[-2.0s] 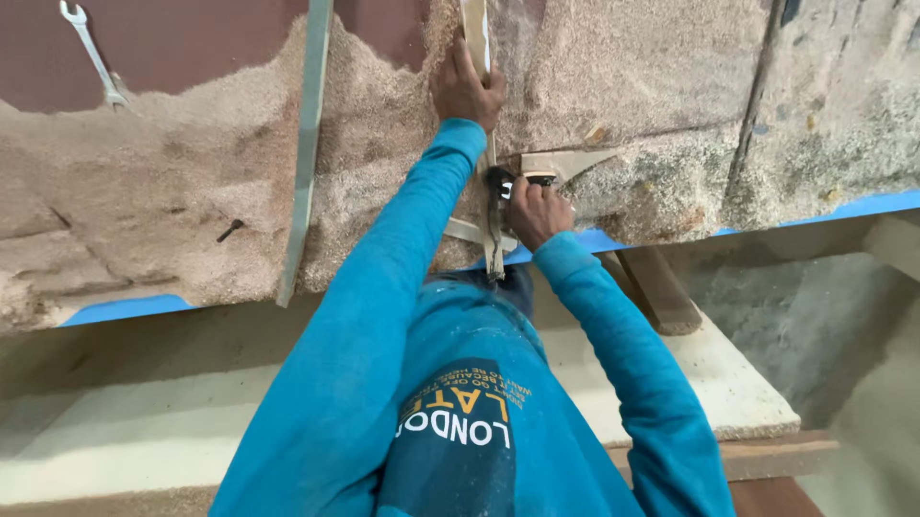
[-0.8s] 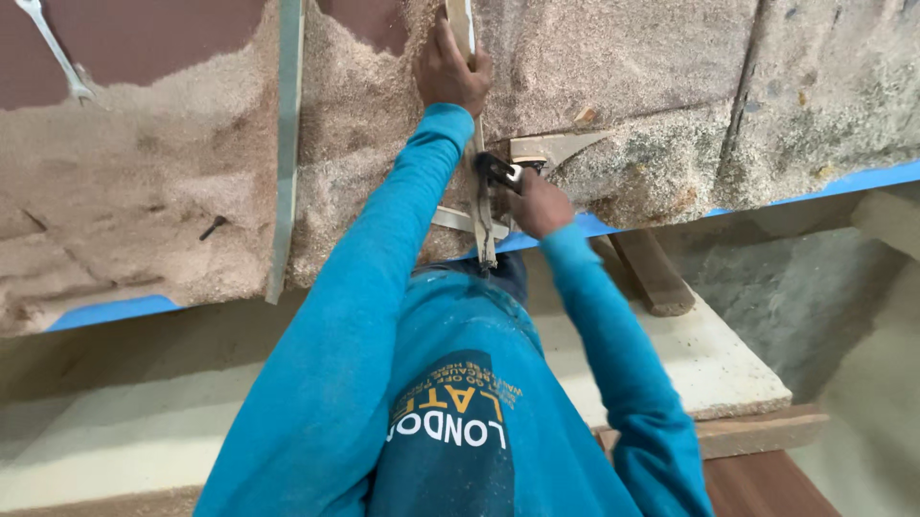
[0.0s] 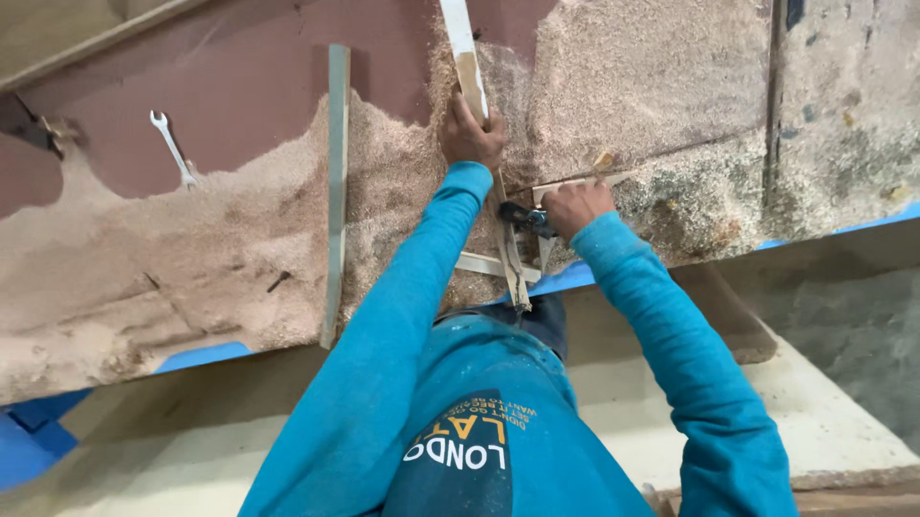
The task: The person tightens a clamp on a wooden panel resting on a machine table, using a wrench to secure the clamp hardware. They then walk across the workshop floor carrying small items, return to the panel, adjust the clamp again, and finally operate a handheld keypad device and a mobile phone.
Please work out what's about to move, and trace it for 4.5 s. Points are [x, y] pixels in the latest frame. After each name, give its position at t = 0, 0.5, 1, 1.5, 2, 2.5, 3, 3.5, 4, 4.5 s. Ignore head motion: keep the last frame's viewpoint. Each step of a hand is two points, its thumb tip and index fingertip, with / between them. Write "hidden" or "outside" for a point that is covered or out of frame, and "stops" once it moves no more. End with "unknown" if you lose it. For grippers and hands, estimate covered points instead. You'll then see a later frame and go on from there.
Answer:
small silver wrench: [546, 218] [525, 253] [509, 276] [492, 299] [468, 255] [526, 272] [482, 289] [467, 287] [495, 280] [524, 273]
left hand: [494, 105]/[453, 78] [492, 107]/[453, 82] [438, 74]/[431, 75] unknown
right hand: [555, 212]/[555, 214] [513, 297]/[500, 269] [508, 194]/[509, 180] [487, 317]/[494, 327] [455, 280]/[437, 298] [581, 302]/[574, 294] [498, 292]/[487, 291] [498, 301]/[483, 292] [571, 290]/[555, 285] [577, 295]/[543, 291]

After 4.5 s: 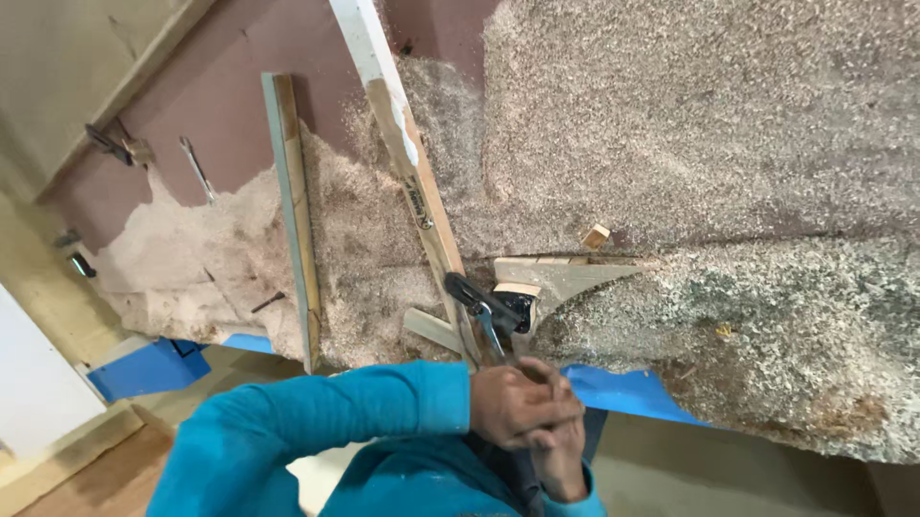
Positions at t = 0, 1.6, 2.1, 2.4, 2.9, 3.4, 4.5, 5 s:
small silver wrench: [493, 340] hidden outside outside hidden hidden hidden hidden
left hand: [554, 444]/[583, 406] [377, 2]/outside [616, 193]/[603, 158] outside unknown
right hand: [567, 386]/[533, 363] [530, 460]/[507, 435] outside outside unknown

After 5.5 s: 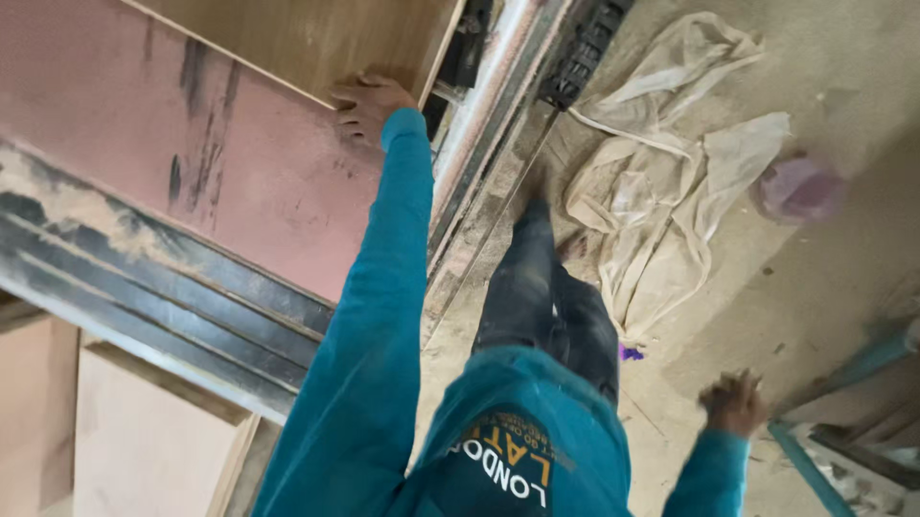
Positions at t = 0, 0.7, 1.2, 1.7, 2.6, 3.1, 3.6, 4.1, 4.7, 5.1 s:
small silver wrench: hidden [542, 73] [520, 84] [531, 87] [560, 44] [576, 4] outside outside [627, 53] [604, 65]
black slotted metal clamp: [467, 50] [467, 50] [467, 50] [493, 57] [509, 48] [502, 36] [512, 31] [502, 38] [499, 44] [506, 45]
small dark-faced wooden block: hidden outside outside outside outside outside outside outside [572, 29] [556, 34]
left hand: [355, 63]/[314, 82] [454, 114]/[449, 117] [490, 113]/[491, 115] [508, 125]/[491, 114] [526, 93]/[524, 90] [524, 73]/[515, 68] [539, 77]/[537, 67] [525, 92]/[522, 82] [504, 112]/[512, 107] [519, 114]/[521, 110]
right hand: [729, 370]/[718, 369] [521, 74]/[532, 83] [498, 82]/[502, 87] [513, 102]/[516, 87] [549, 62]/[542, 44] [551, 27]/outside outside outside [601, 49]/[592, 47] [592, 48]/[579, 46]

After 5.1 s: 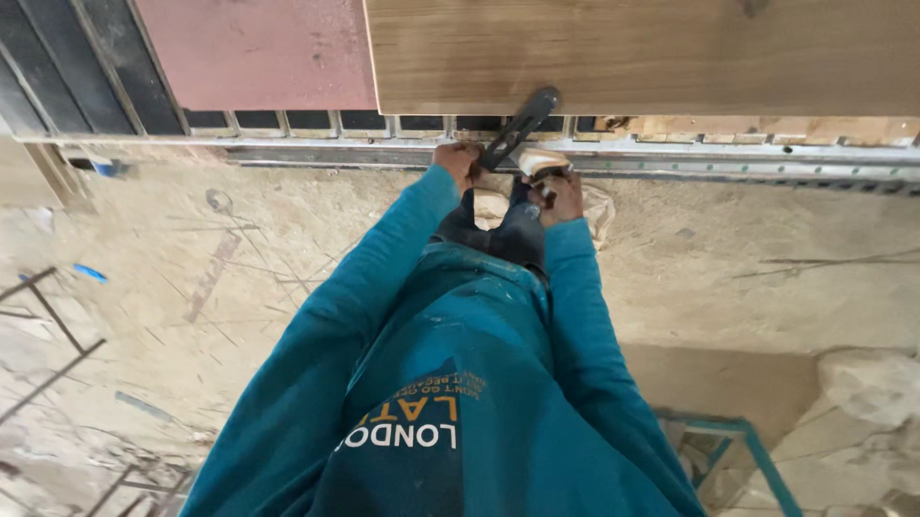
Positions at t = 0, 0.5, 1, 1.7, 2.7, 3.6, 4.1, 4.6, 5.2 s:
small silver wrench: [540, 200] [554, 191] [545, 192] [544, 186] [532, 182] [547, 161] [548, 166] [550, 169] [571, 204]
black slotted metal clamp: [519, 128] [531, 131] [535, 132] [543, 132] [541, 134] [531, 133] [524, 134] [525, 131] [524, 123]
small dark-faced wooden block: [543, 164] [546, 151] [546, 155] [546, 154] [540, 155] [529, 153] [528, 153] [534, 153] [571, 172]
left hand: [479, 145]/[484, 143] [498, 142]/[497, 153] [504, 131]/[503, 154] [508, 139]/[511, 150] [500, 141]/[513, 149] [495, 146]/[503, 139] [489, 153]/[495, 142] [498, 152]/[499, 137] [500, 144]/[493, 133]
right hand: [550, 183]/[548, 171] [554, 165]/[552, 153] [548, 164]/[551, 158] [542, 164]/[556, 139] [541, 154]/[556, 137] [537, 162]/[547, 142] [536, 166]/[555, 148] [542, 166]/[553, 143] [577, 184]/[591, 155]

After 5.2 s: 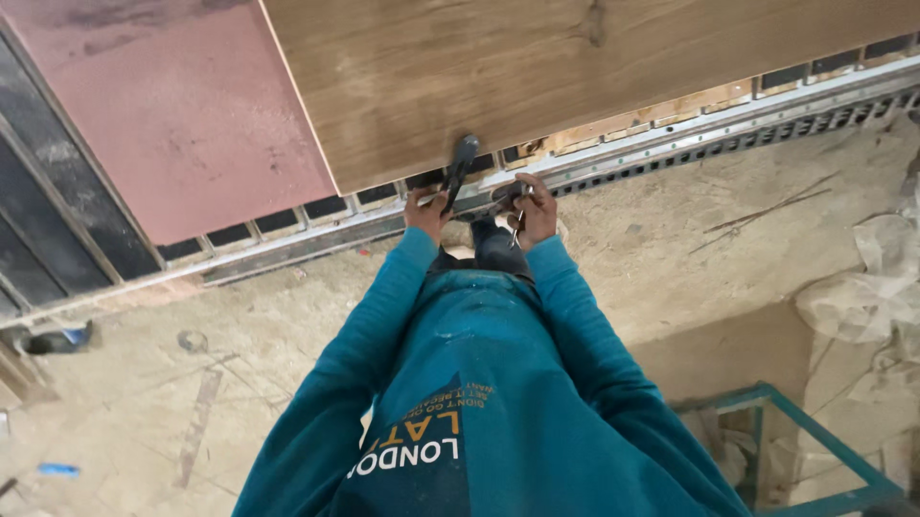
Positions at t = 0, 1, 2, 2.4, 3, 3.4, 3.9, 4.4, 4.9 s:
small silver wrench: [519, 223] hidden hidden hidden hidden hidden outside outside outside
small dark-faced wooden block: [507, 192] [749, 278] [766, 443] outside outside outside outside outside outside
left hand: [443, 195]/[434, 189] [767, 289]/[755, 281] [778, 462]/[775, 458] outside outside outside outside outside outside
right hand: [518, 204]/[520, 178] [762, 270]/[742, 266] [743, 452]/[735, 443] [608, 516]/outside outside outside outside outside outside

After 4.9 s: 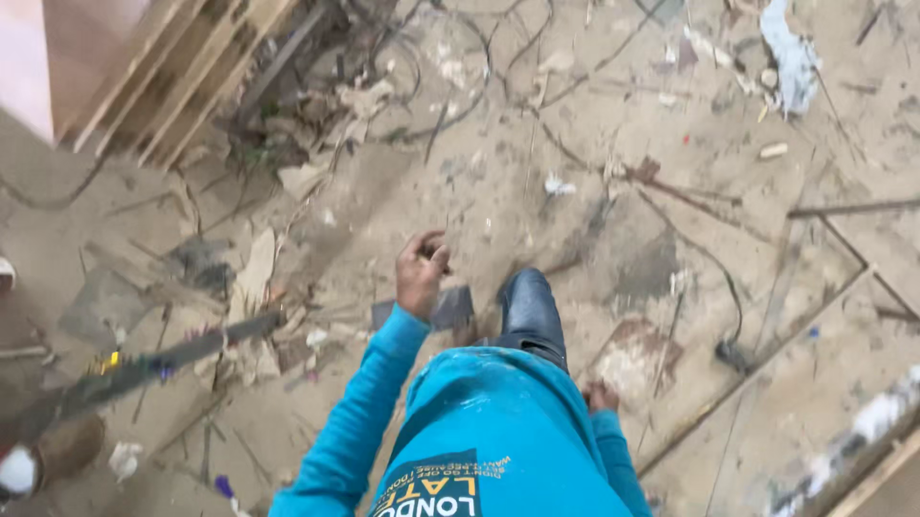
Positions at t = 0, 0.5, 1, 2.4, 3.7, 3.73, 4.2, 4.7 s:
small silver wrench: [595, 299] [669, 12] hidden outside outside outside outside outside
small dark-faced wooden block: [430, 253] outside outside outside outside outside outside outside
left hand: [442, 251]/[438, 234] [443, 191]/[425, 191] outside outside outside outside outside outside
right hand: [583, 364]/[577, 381] [654, 11]/[650, 19] outside outside outside outside outside unknown

